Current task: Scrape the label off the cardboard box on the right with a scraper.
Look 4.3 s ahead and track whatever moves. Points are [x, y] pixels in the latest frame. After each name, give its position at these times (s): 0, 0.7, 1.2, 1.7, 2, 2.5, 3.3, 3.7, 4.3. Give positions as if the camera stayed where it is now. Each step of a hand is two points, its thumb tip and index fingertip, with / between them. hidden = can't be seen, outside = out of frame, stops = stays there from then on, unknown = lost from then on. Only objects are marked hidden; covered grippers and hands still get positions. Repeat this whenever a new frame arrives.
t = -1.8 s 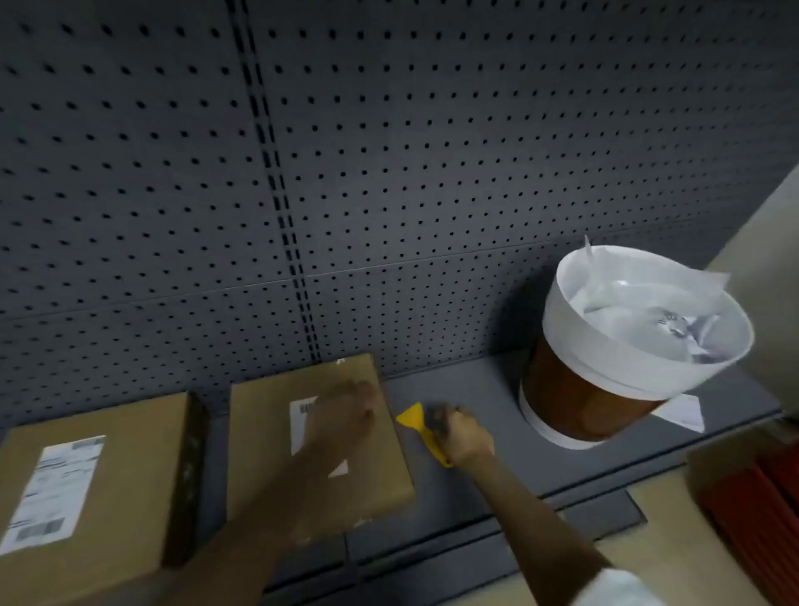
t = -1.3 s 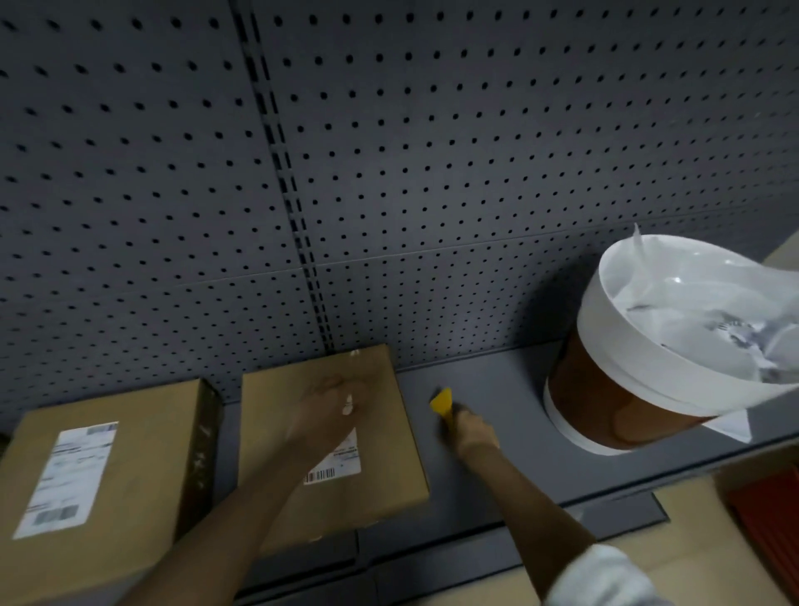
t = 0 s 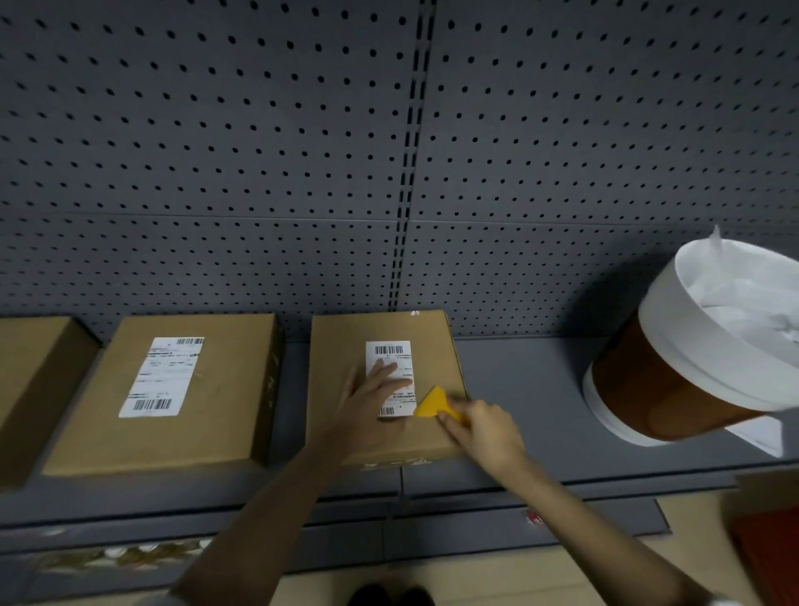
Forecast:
yellow plastic scraper: [439, 406] [451, 381] [451, 416] [450, 415] [452, 415] [449, 426] [434, 420] [417, 403] [406, 390]
white shipping label: [391, 377] [391, 377] [392, 378] [392, 376] [393, 373] [391, 374] [385, 366] stops
left hand: [407, 420]/[407, 379] [414, 413]/[403, 393] [398, 391]/[398, 399] [388, 381]/[392, 387] [400, 414]/[390, 397] [382, 393]/[382, 392] [376, 375]/[369, 379] [382, 361]/[383, 352] [375, 361]/[370, 359]
right hand: [438, 413]/[453, 428] [450, 387]/[449, 384] [449, 419]/[458, 420] [446, 417]/[462, 426] [450, 419]/[468, 431] [448, 429]/[452, 426] [431, 419]/[447, 406] [417, 401]/[433, 385] [401, 389]/[420, 381]

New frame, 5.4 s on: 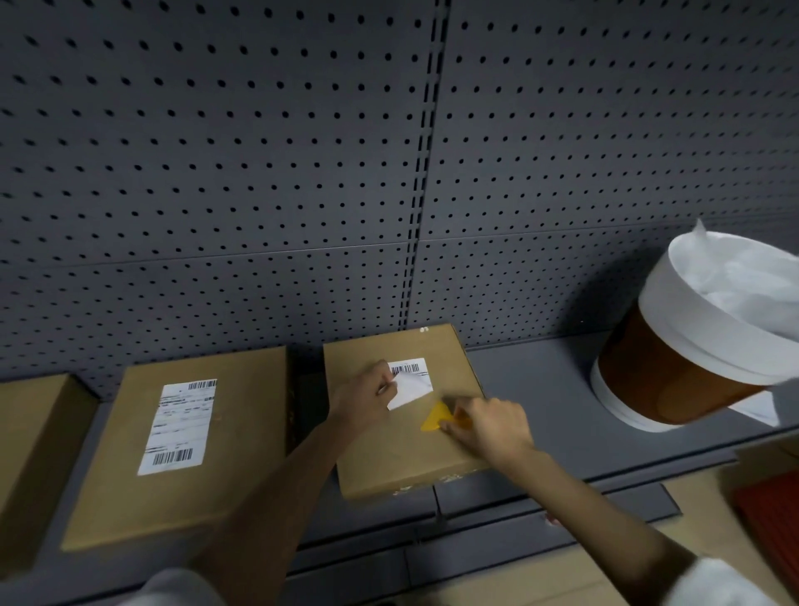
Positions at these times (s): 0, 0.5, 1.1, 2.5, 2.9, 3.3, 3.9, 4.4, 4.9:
yellow plastic scraper: [443, 419] [425, 405] [430, 412] [424, 411] [425, 410] [425, 407] [422, 399] [416, 398] [425, 401]
white shipping label: [409, 381] [407, 381] [407, 381] [405, 379] [404, 378] [403, 373] [401, 377] [399, 371] [396, 366]
left hand: [394, 382]/[387, 386] [390, 384]/[384, 389] [390, 382]/[386, 393] [391, 382]/[387, 385] [390, 375]/[389, 365] [390, 370]/[387, 357] [409, 402]/[399, 372] [385, 368]/[380, 347] [381, 363]/[377, 345]
right hand: [440, 416]/[459, 410] [422, 405]/[442, 401] [426, 414]/[448, 413] [434, 417]/[433, 412] [435, 413]/[436, 410] [435, 411]/[440, 416] [427, 409]/[430, 382] [421, 407]/[428, 391] [429, 408]/[433, 383]

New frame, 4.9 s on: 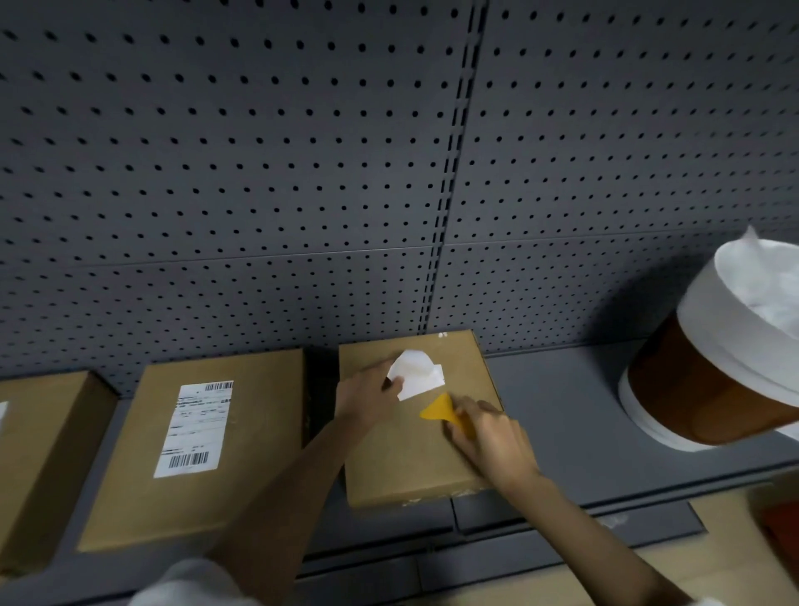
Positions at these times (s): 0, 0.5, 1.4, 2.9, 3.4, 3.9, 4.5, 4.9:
yellow plastic scraper: [446, 412] [442, 408] [431, 399] [435, 394] [434, 388] [438, 405] [421, 382] [417, 382]
white shipping label: [416, 374] [412, 369] [411, 371] [412, 357] [408, 362] [412, 362] [407, 355] [406, 353]
left hand: [401, 370]/[396, 351] [395, 368]/[389, 359] [417, 412]/[407, 370] [398, 375]/[399, 383] [399, 375]/[398, 380] [403, 377]/[396, 385] [400, 365]/[396, 371] [398, 363]/[392, 370]
right hand: [450, 420]/[454, 393] [444, 413]/[450, 389] [436, 404]/[441, 388] [440, 404]/[446, 399] [440, 398]/[443, 395] [445, 415]/[448, 415] [427, 390]/[435, 399] [421, 389]/[428, 396]

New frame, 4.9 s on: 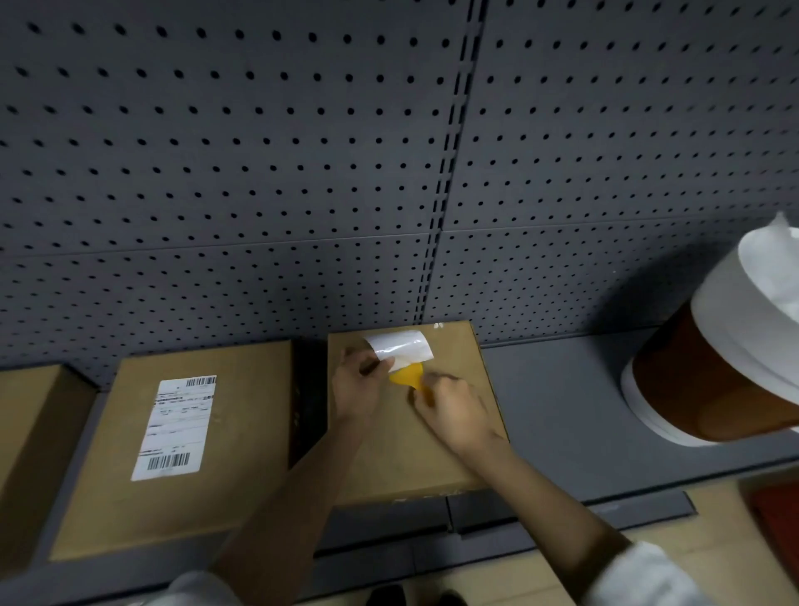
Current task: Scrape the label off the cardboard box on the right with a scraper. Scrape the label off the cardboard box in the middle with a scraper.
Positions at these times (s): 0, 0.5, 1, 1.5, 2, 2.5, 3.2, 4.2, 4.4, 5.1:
yellow plastic scraper: [412, 379] [409, 381] [439, 388] [403, 438] [320, 560] [204, 514] [202, 495] [191, 483] [212, 479] [201, 485]
white shipping label: [401, 347] [393, 347] [335, 316] [264, 361] [88, 545] [26, 432] [49, 430] [100, 438] [114, 436] [122, 432]
left hand: [392, 358]/[385, 366] [382, 355]/[379, 363] [327, 322]/[330, 327] [267, 379]/[209, 323] [94, 559]/[118, 518] [19, 430]/outside [107, 449]/[129, 455] [178, 494]/[184, 458] [191, 476]/[186, 454] [186, 446]/[188, 449]
right hand: [416, 387]/[424, 394] [415, 394]/[419, 400] [445, 397]/[445, 384] [408, 452]/[405, 432] [327, 580]/[319, 545] [202, 533]/[223, 525] [193, 514]/[216, 495] [177, 503]/[202, 488] [200, 499]/[225, 484] [192, 504]/[217, 495]

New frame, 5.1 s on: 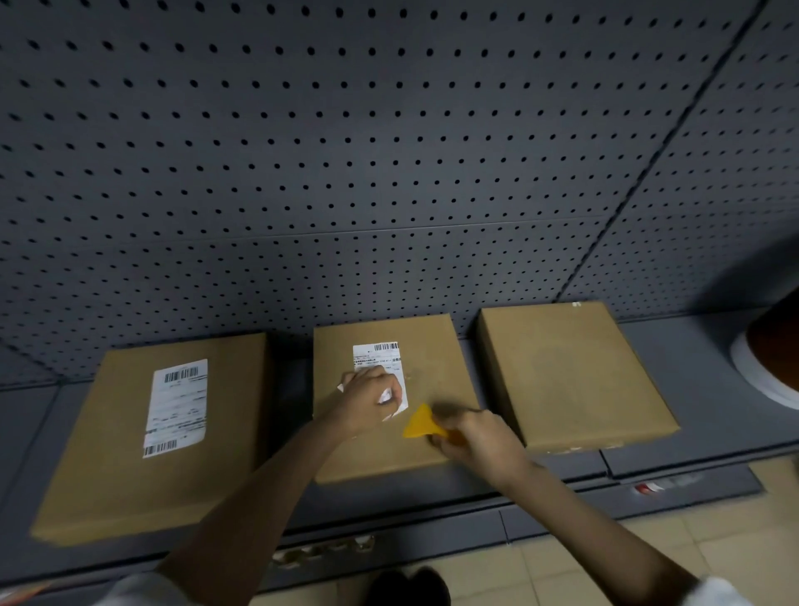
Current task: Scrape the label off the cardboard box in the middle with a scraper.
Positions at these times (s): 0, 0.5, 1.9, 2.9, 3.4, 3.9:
yellow plastic scraper: [429, 426] [420, 418] [406, 413] [409, 416] [408, 422] [408, 424]
white shipping label: [342, 386] hidden hidden [326, 384] stops
left hand: [395, 398]/[396, 401] [407, 406]/[401, 397] [391, 398]/[390, 395] [393, 396]/[384, 392] [388, 391]/[381, 389] [387, 390]/[378, 389]
right hand: [432, 439]/[439, 436] [425, 428]/[433, 425] [412, 419]/[427, 418] [420, 430]/[420, 409] [416, 437]/[434, 436] [413, 433]/[427, 430]

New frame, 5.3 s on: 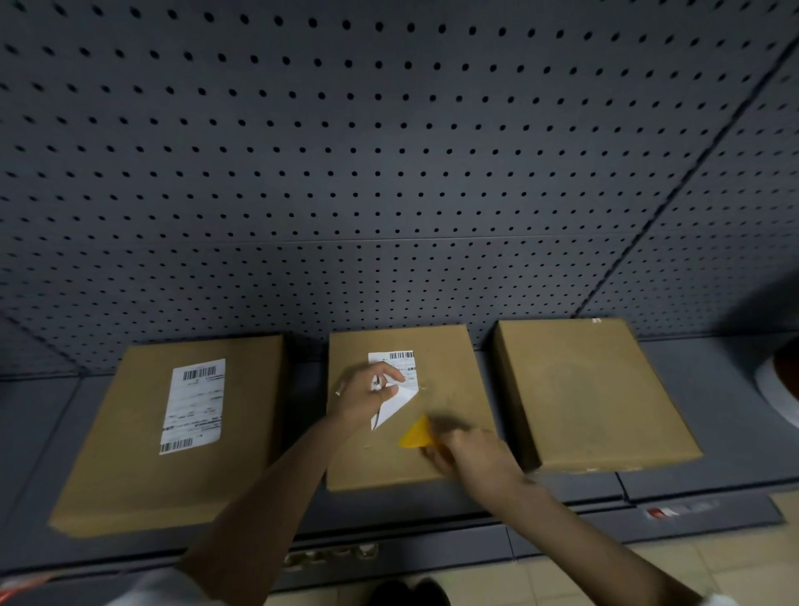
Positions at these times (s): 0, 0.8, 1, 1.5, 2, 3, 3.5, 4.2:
yellow plastic scraper: [422, 436] [417, 437] [401, 411] [408, 405] [424, 419] [419, 414] [411, 407] [404, 395]
left hand: [391, 388]/[401, 385] [387, 384]/[392, 378] [384, 381]/[389, 373] [385, 379]/[391, 375] [417, 420]/[397, 377] [399, 387]/[382, 400] [383, 373]/[383, 385] [379, 370]/[383, 361]
right hand: [428, 443]/[443, 444] [418, 445]/[432, 443] [407, 416]/[414, 403] [414, 416]/[421, 414] [431, 431]/[433, 416] [432, 425]/[426, 405] [419, 416]/[423, 408] [411, 403]/[418, 394]

